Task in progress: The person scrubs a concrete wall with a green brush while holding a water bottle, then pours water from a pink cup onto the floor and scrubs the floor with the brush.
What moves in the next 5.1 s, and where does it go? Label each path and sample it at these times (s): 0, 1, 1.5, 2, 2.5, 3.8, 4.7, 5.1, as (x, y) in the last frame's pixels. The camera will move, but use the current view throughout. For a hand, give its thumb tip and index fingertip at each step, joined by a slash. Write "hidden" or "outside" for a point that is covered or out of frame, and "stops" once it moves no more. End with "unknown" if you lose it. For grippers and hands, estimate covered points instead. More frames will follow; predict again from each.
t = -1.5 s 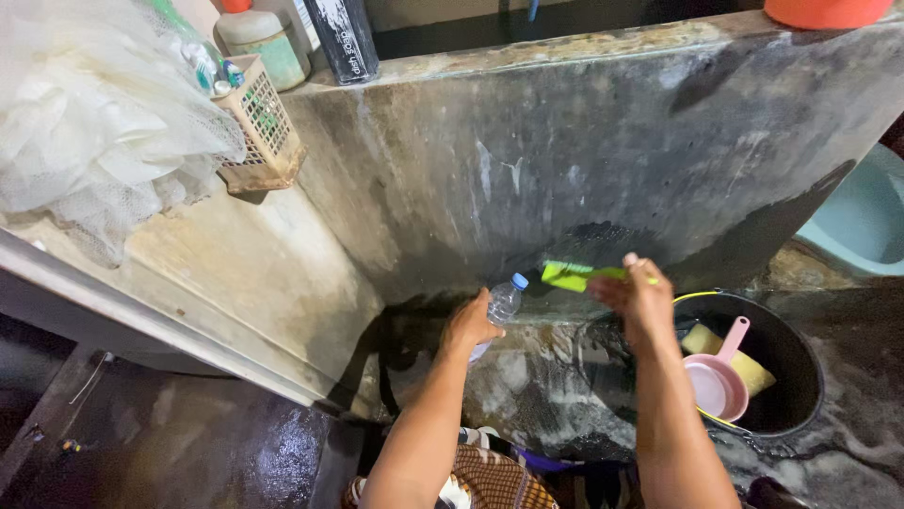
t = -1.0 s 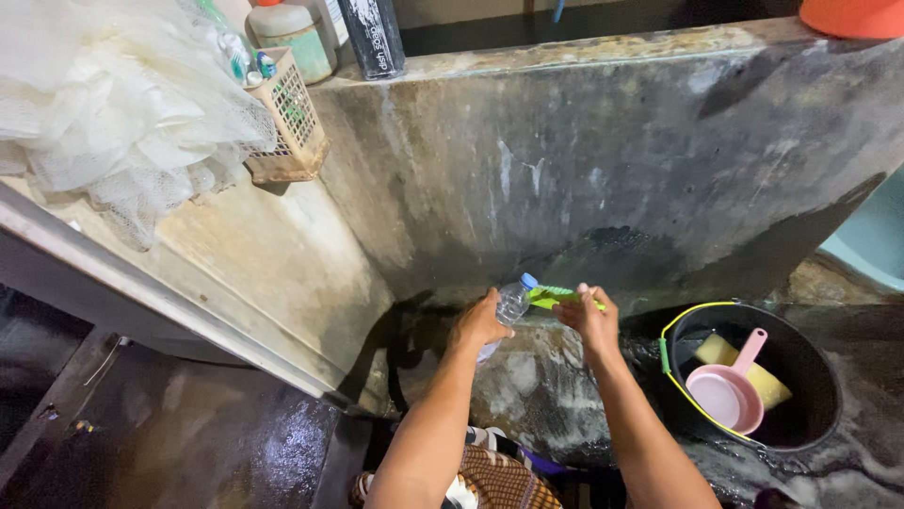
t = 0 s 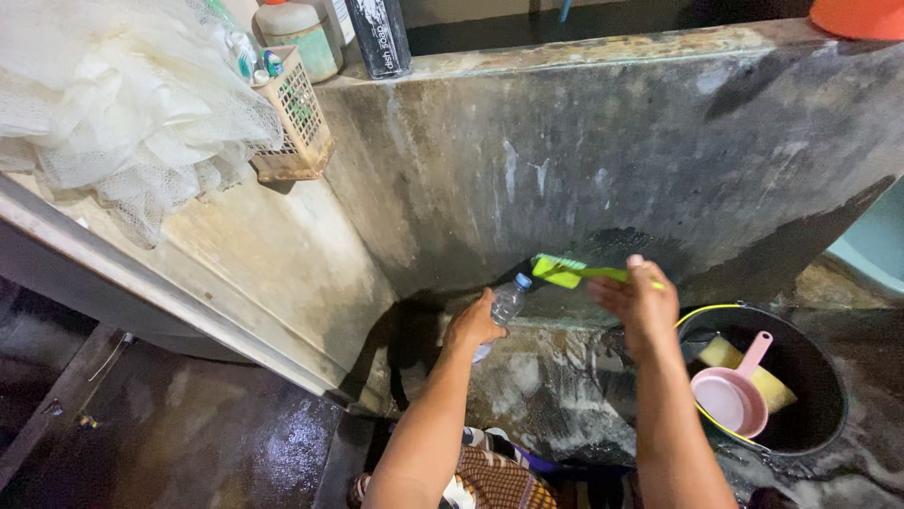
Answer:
green scrub brush: (579, 273) (599, 270) (554, 320) (602, 284) (567, 303) (590, 302) (578, 300) (583, 307)
right hand: (636, 259)/(623, 273) (658, 256)/(642, 272) (584, 305)/(579, 316) (645, 270)/(639, 285) (598, 287)/(592, 297) (621, 283)/(614, 297) stops

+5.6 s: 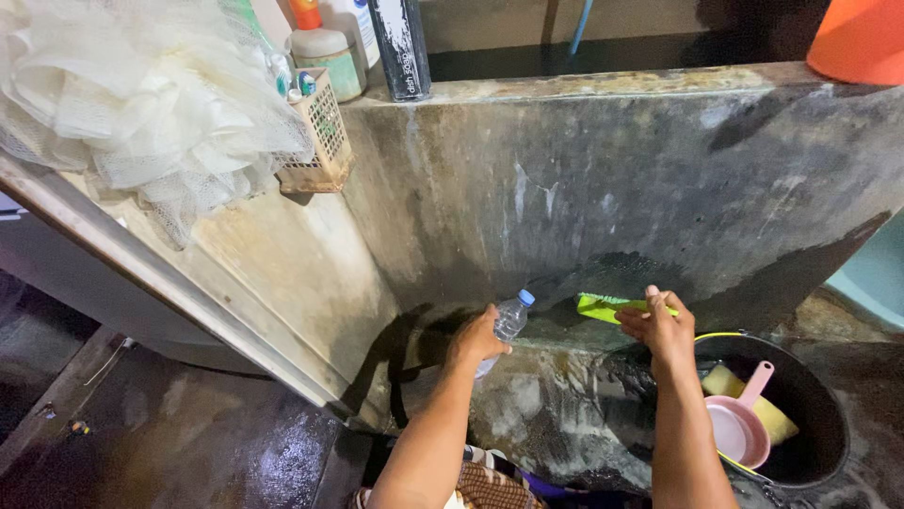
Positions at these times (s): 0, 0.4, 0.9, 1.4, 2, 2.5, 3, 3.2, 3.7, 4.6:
green scrub brush: (613, 308) (586, 329) (623, 300) (600, 314) (629, 301) (606, 322) (608, 335) (641, 314) (623, 328) (603, 302)
right hand: (653, 290)/(645, 304) (621, 310)/(617, 324) (670, 286)/(662, 301) (622, 300)/(616, 314) (664, 290)/(655, 306) (638, 304)/(632, 317) (640, 315)/(632, 327) (676, 296)/(667, 313) (653, 309)/(646, 324) (622, 287)/(617, 302)

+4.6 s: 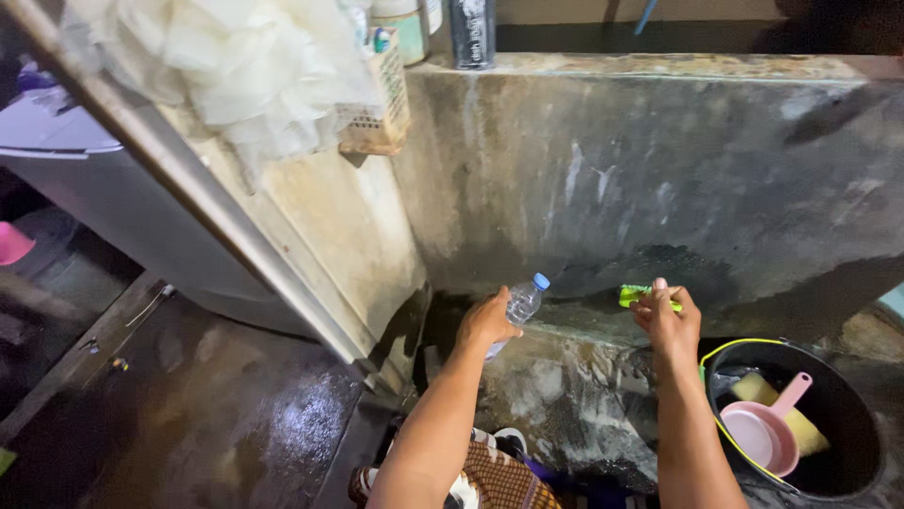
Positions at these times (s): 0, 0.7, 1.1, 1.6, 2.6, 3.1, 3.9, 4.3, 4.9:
green scrub brush: (638, 297) (540, 276) (438, 284) (356, 415) (251, 442) (266, 440) (282, 431) (297, 424) (444, 326)
clear plastic bottle with blue cap: (517, 310) (466, 297) (402, 311) (292, 412) (198, 448) (208, 442) (224, 430) (265, 420) (370, 352)
left hand: (518, 335)/(505, 292) (465, 322)/(449, 284) (412, 334)/(386, 284) (315, 425)/(282, 391) (222, 454)/(189, 442) (238, 452)/(193, 440) (247, 438)/(211, 426) (288, 432)/(254, 410) (381, 376)/(360, 333)
right hand: (661, 283)/(654, 299) (546, 284)/(539, 297) (446, 275)/(450, 286) (359, 358)/(374, 374) (246, 430)/(262, 419) (259, 430)/(272, 419) (279, 419)/(288, 407) (298, 419)/(308, 417) (462, 301)/(466, 311)

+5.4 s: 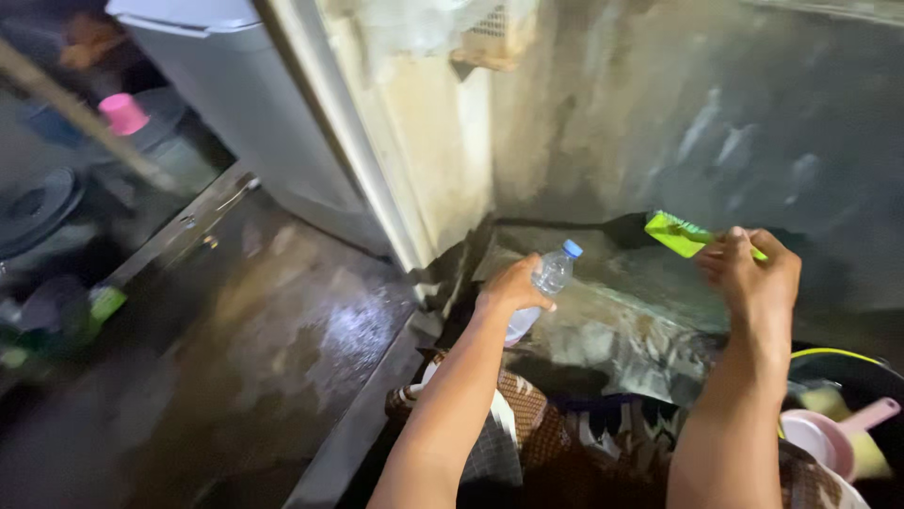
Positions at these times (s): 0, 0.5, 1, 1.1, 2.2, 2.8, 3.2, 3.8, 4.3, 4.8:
green scrub brush: (691, 239) (703, 297) (753, 261) (756, 255) (697, 290) (786, 291) (729, 307) (717, 320) (670, 365) (606, 318)
clear plastic bottle with blue cap: (544, 284) (588, 304) (576, 295) (573, 294) (584, 297) (585, 297) (596, 298) (611, 307) (603, 309) (684, 345)
left hand: (551, 311)/(538, 270) (589, 331)/(585, 283) (583, 319)/(575, 278) (580, 320)/(572, 280) (587, 324)/(579, 282) (590, 323)/(582, 280) (601, 325)/(596, 282) (616, 333)/(612, 282) (603, 332)/(603, 277) (696, 375)/(702, 336)
right hand: (739, 227)/(721, 241) (732, 298)/(720, 288) (805, 281)/(785, 290) (809, 276)/(789, 286) (747, 292)/(732, 298) (849, 308)/(834, 313) (785, 295)/(773, 299) (753, 331)/(741, 329) (658, 365)/(647, 364) (685, 328)/(664, 325)

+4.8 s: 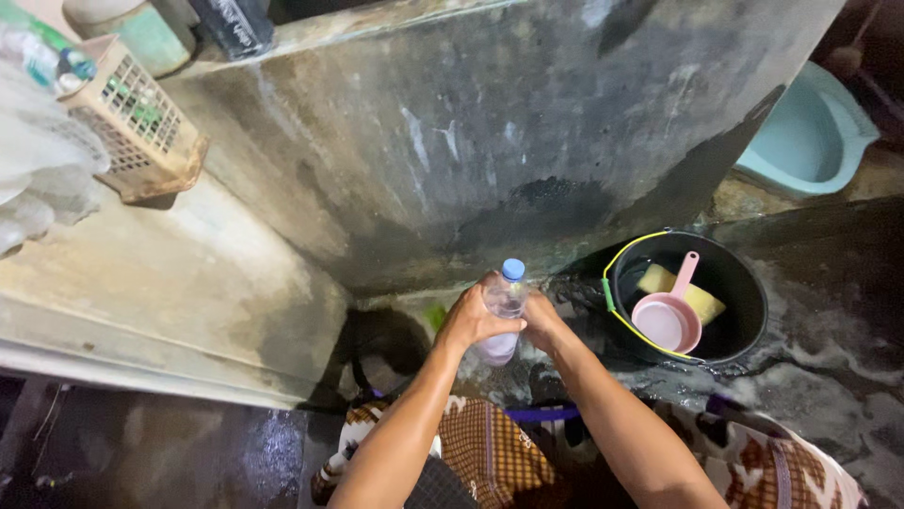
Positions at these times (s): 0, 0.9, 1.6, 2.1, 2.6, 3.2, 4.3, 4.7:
green scrub brush: (441, 318) (475, 315) (423, 330) (401, 338) (377, 355) (384, 356) (414, 339) (426, 332)
clear plastic bottle with blue cap: (501, 307) (459, 287) (416, 288) (385, 298) (366, 314) (372, 317) (422, 273) (418, 293)
pink cup with handle: (665, 322) (657, 316) (626, 244) (483, 285) (472, 307) (487, 298) (539, 279) (546, 263)
left hand: (520, 327)/(512, 290) (480, 300)/(451, 262) (437, 297)/(406, 261) (410, 308)/(378, 274) (389, 326)/(359, 294) (394, 328)/(358, 297) (440, 285)/(413, 250) (440, 305)/(407, 268)
right hand: (507, 285)/(494, 291) (665, 291)/(671, 282) (667, 245)/(670, 242) (519, 270)/(515, 273) (480, 299)/(493, 291) (490, 294)/(495, 286) (522, 288)/(536, 275) (533, 294)/(526, 265)

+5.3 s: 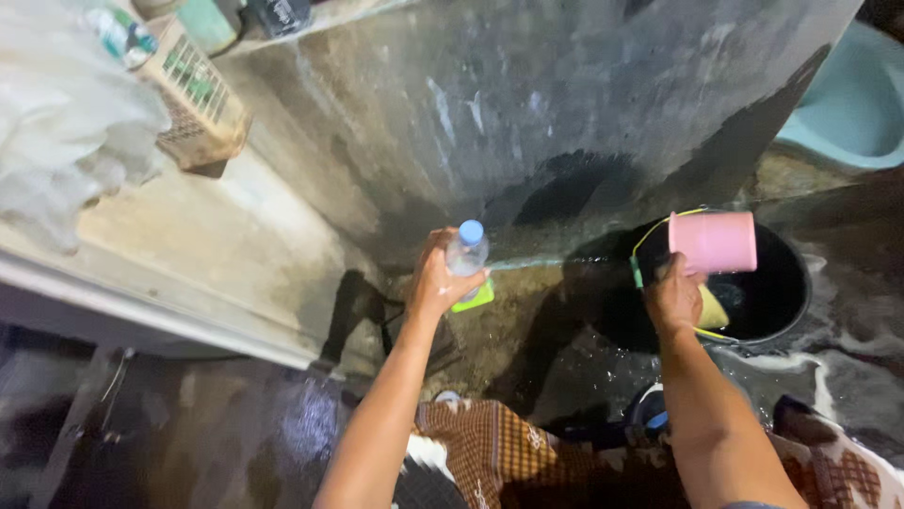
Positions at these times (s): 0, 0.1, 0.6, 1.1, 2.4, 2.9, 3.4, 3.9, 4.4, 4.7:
green scrub brush: (475, 294) (470, 292) (467, 292) (489, 289) (509, 291) (541, 296) (651, 321) (766, 394) outside (888, 479)
clear plastic bottle with blue cap: (466, 256) (462, 259) (458, 261) (481, 255) (502, 262) (526, 271) (658, 272) (808, 340) outside outside
pink cup with handle: (712, 242) (729, 265) (720, 313) (766, 271) (725, 282) (690, 306) (751, 279) outside outside outside
left hand: (484, 268)/(457, 231) (482, 270)/(455, 232) (476, 274)/(452, 238) (501, 267)/(478, 230) (518, 275)/(501, 237) (543, 286)/(526, 247) (676, 291)/(665, 241) (817, 368)/(837, 318) outside outside
right hand: (654, 280)/(673, 259) (670, 291)/(695, 274) (680, 301)/(697, 303) (794, 271)/(786, 274) (737, 297)/(745, 295) (668, 330)/(673, 327) (770, 315)/(780, 316) outside outside outside

